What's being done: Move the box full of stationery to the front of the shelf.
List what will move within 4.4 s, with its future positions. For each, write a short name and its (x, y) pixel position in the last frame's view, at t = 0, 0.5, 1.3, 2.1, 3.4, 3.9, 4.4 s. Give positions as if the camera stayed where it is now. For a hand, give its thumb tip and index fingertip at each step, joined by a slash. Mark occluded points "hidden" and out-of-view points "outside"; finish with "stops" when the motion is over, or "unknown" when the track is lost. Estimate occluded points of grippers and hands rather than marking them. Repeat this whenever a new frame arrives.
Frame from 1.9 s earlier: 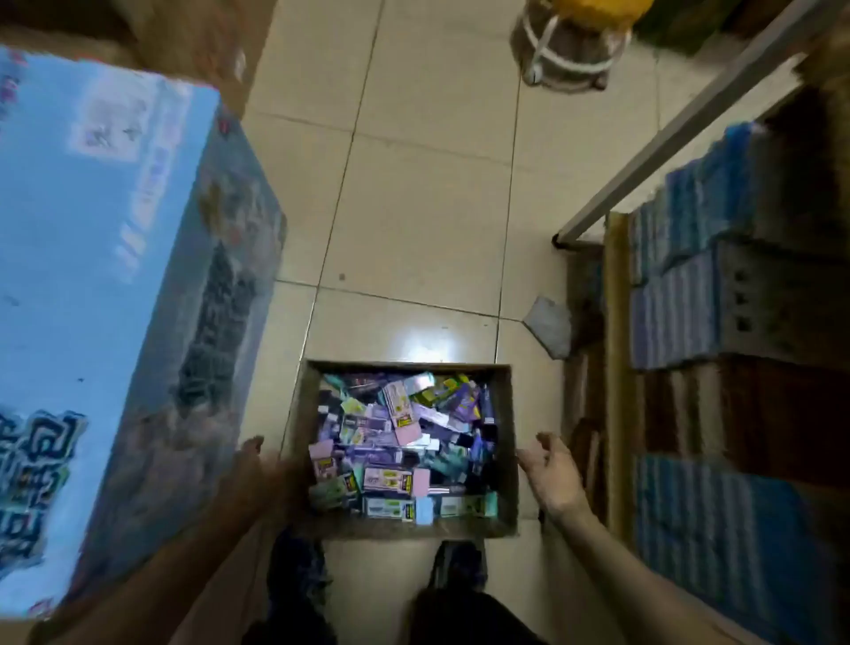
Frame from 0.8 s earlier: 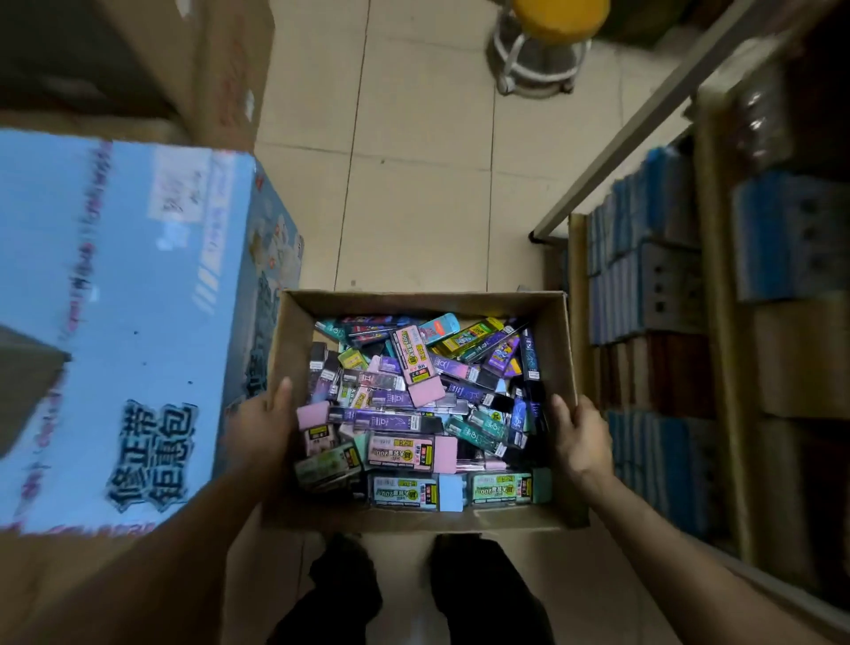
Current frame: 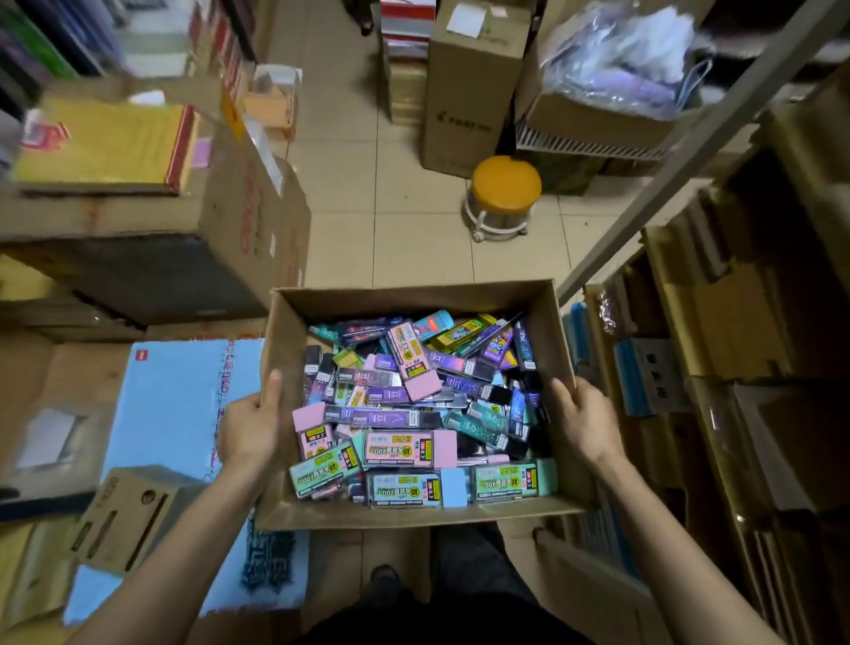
cardboard box of stationery: (422, 406) (403, 180) outside outside outside outside outside
left hand: (274, 369)/(278, 417) (267, 177)/(276, 232) outside/(263, 3) outside outside outside outside
right hand: (554, 380)/(554, 394) (521, 176)/(526, 199) outside outside outside outside outside

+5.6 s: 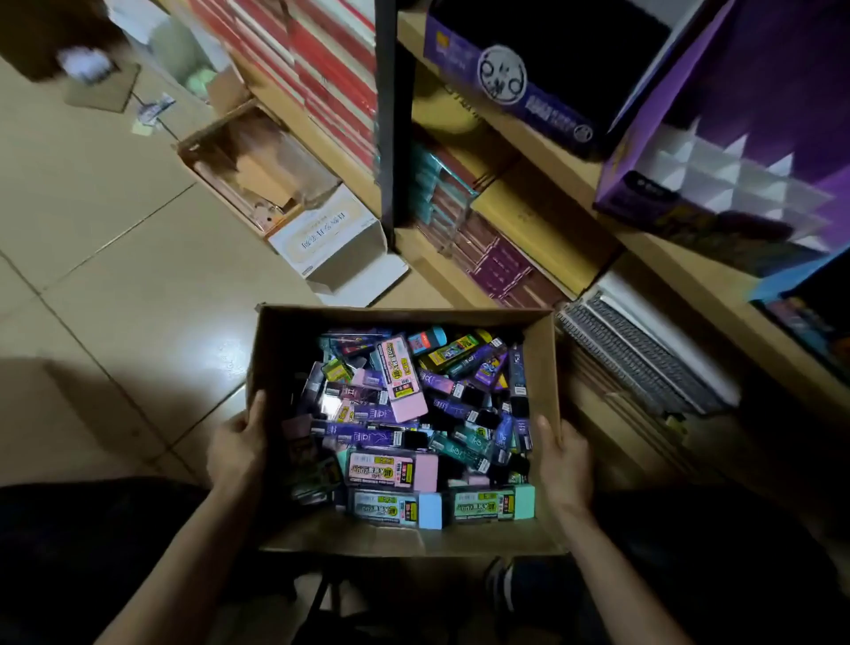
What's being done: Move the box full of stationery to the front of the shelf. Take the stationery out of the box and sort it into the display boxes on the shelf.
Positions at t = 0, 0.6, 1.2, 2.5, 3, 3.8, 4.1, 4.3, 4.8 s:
cardboard box of stationery: (405, 430) (382, 406) (385, 397) (377, 393) stops
green-capped pencil lead case: (491, 504) (491, 504) (491, 504) (491, 504) (440, 433) (410, 455) (421, 485) (446, 515) (521, 610)
pink-capped pencil lead case: (392, 469) (392, 469) (392, 469) (392, 469) (382, 440) (364, 418) (372, 439) (394, 476) (439, 522)
blue-capped pencil lead case: (394, 508) (394, 508) (394, 508) (394, 508) (390, 460) (378, 454) (388, 485) (412, 548) outside
slim teal pencil lead tube: hidden hidden hidden hidden hidden (413, 394) (424, 378) (446, 368) (463, 379)
left hand: (260, 391)/(267, 413) (252, 422)/(254, 432) (276, 418)/(286, 420) (385, 466)/(380, 426) (391, 451)/(380, 418) (391, 405)/(380, 390) (412, 391)/(411, 388) (458, 426)/(444, 383) (503, 402)/(508, 386)
right hand: (540, 419)/(530, 430) (490, 390)/(485, 398) (476, 373)/(476, 376) (441, 453)/(439, 432) (441, 409)/(444, 401) (415, 401)/(413, 397) (425, 387)/(419, 374) (445, 388)/(437, 373) (488, 418)/(485, 397)

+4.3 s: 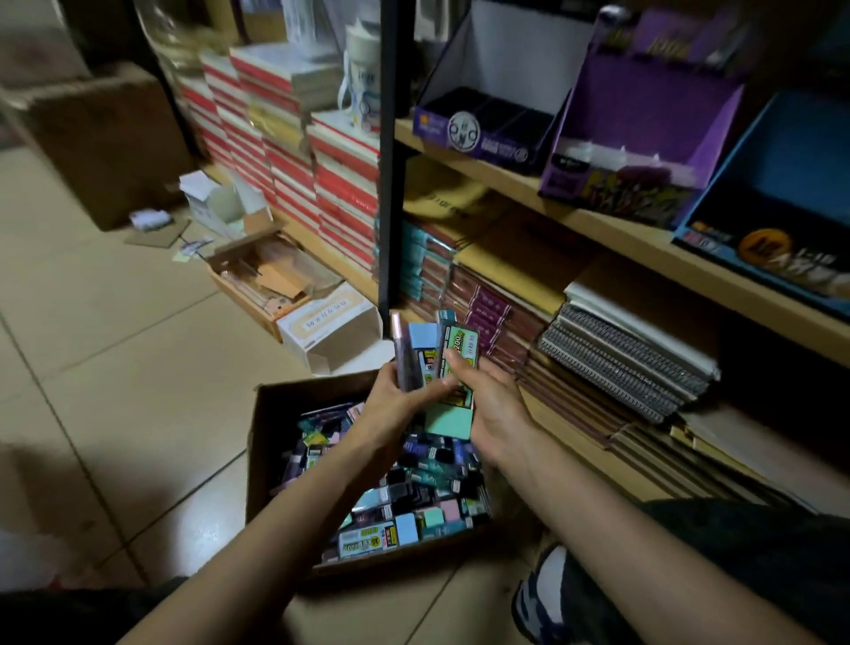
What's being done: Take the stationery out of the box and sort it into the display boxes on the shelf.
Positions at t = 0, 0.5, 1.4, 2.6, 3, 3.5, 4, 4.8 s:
green-capped pencil lead case: (454, 383) (508, 355) (747, 215) (789, 137) (785, 142) (787, 136) stops
pink-capped pencil lead case: (402, 352) (437, 293) (502, 159) (525, 158) (547, 157) (526, 147) (487, 116) (365, 115)
blue-capped pencil lead case: (424, 356) (463, 294) (546, 209) (559, 213) (575, 218) (569, 193) (523, 177) (412, 163)
slim teal pencil lead tube: (444, 339) (455, 292) (532, 239) (548, 245) (553, 254) (558, 240) (547, 199) (558, 44)
left hand: (459, 378)/(443, 364) (493, 293)/(498, 309) (540, 173)/(541, 183) (556, 180)/(555, 182) (578, 191)/(569, 177) (577, 175)/(572, 173) (544, 185)/(530, 167) (413, 163)/(409, 148)
right hand: (444, 355)/(436, 351) (484, 322)/(479, 318) (741, 238)/(757, 184) (787, 130)/(809, 100) (773, 130)/(807, 133) (594, 231)/(596, 247) (549, 234)/(534, 229) (566, 12)/outside

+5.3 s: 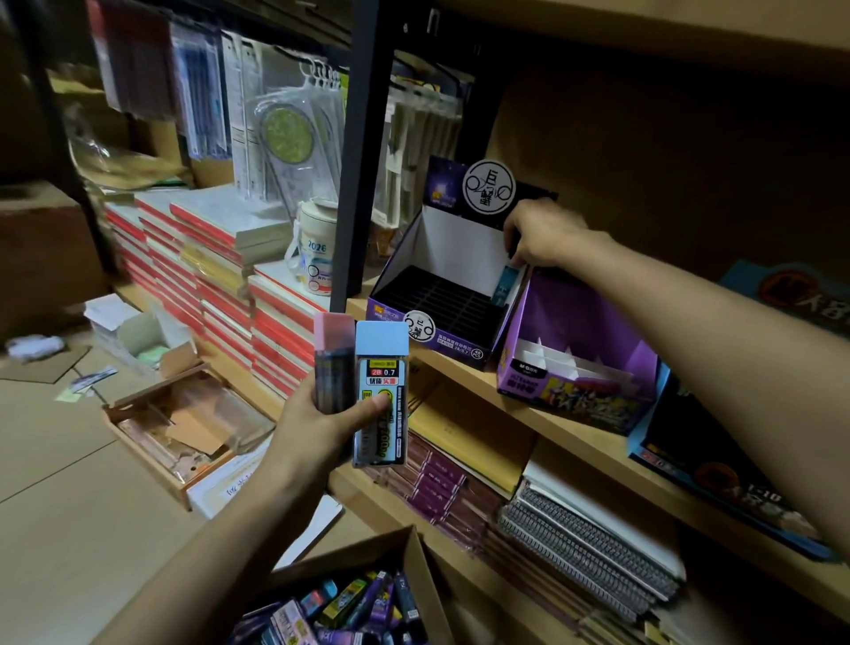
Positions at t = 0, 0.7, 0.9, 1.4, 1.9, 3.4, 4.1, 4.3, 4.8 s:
pink-capped pencil lead case: (335, 366) (347, 367) (369, 375) (490, 446) (579, 462) (758, 377) stops
blue-capped pencil lead case: (381, 392) (393, 395) (414, 406) (515, 522) (483, 448) (624, 466) (760, 418) (822, 398) (814, 403)
left hand: (383, 403)/(375, 371) (399, 403)/(385, 371) (420, 422)/(409, 384) (531, 547)/(530, 497) (494, 452)/(489, 431) (665, 458)/(652, 451) (789, 420)/(791, 407) (767, 477)/(743, 410) (715, 485)/(713, 445)
right hand: (514, 263)/(508, 251) (511, 229)/(524, 229) (500, 262)/(495, 262) (505, 408)/(506, 406) (593, 397)/(610, 413) (778, 364)/(788, 339) (821, 386)/(822, 372) outside outside

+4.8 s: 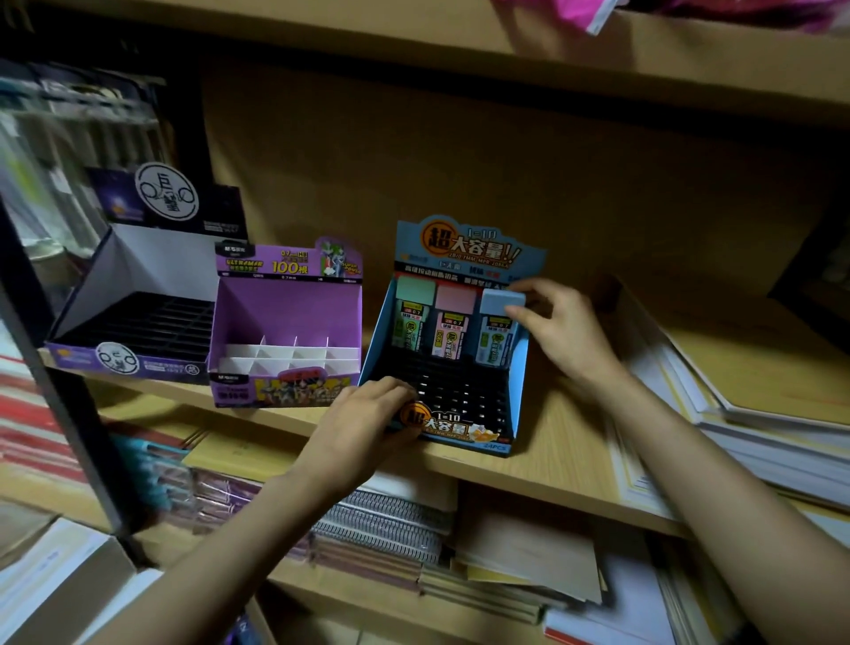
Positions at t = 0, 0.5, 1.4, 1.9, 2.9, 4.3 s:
left hand: (423, 424)/(422, 389) (421, 421)/(421, 389) outside outside outside outside
right hand: (508, 304)/(503, 287) (509, 311)/(510, 294) outside outside outside outside

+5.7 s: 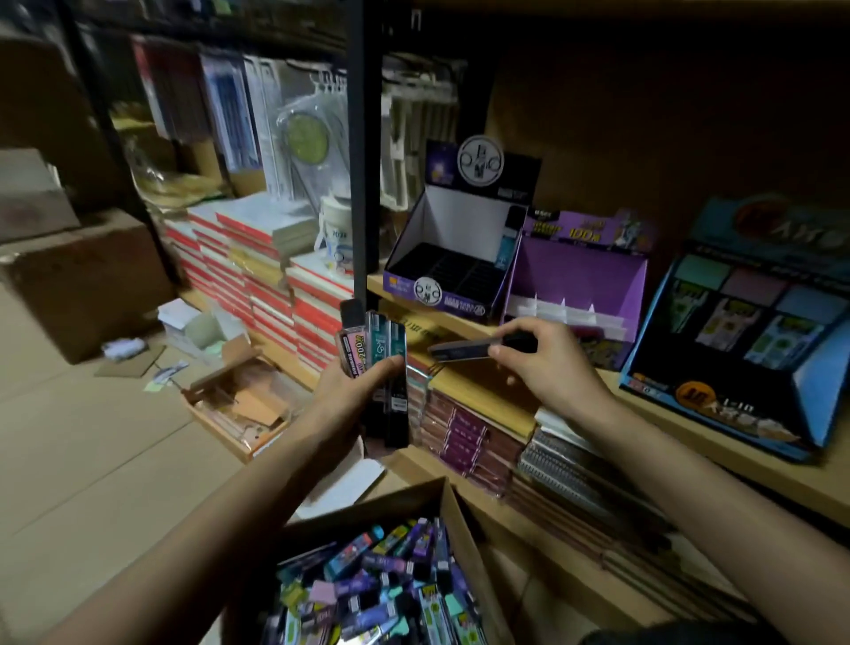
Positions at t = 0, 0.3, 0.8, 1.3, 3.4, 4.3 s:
slim purple pencil lead tube: (481, 347) (487, 203) (470, 212) (478, 218) (493, 201) (493, 201)
bunch of pink and teal lead cases: (376, 370) (354, 342) (344, 340) (356, 335) (362, 342) (391, 343)
black and white display box: (458, 239) (458, 239) (458, 239) (458, 239) (458, 235) (478, 243)
left hand: (404, 358)/(398, 350) (378, 331)/(374, 317) (363, 332)/(361, 320) (376, 320)/(376, 319) (383, 330)/(374, 329) (416, 331)/(415, 324)
right hand: (489, 343)/(487, 339) (508, 203)/(514, 189) (481, 213)/(481, 199) (492, 214)/(498, 185) (424, 292)/(433, 265) (443, 297)/(433, 304)

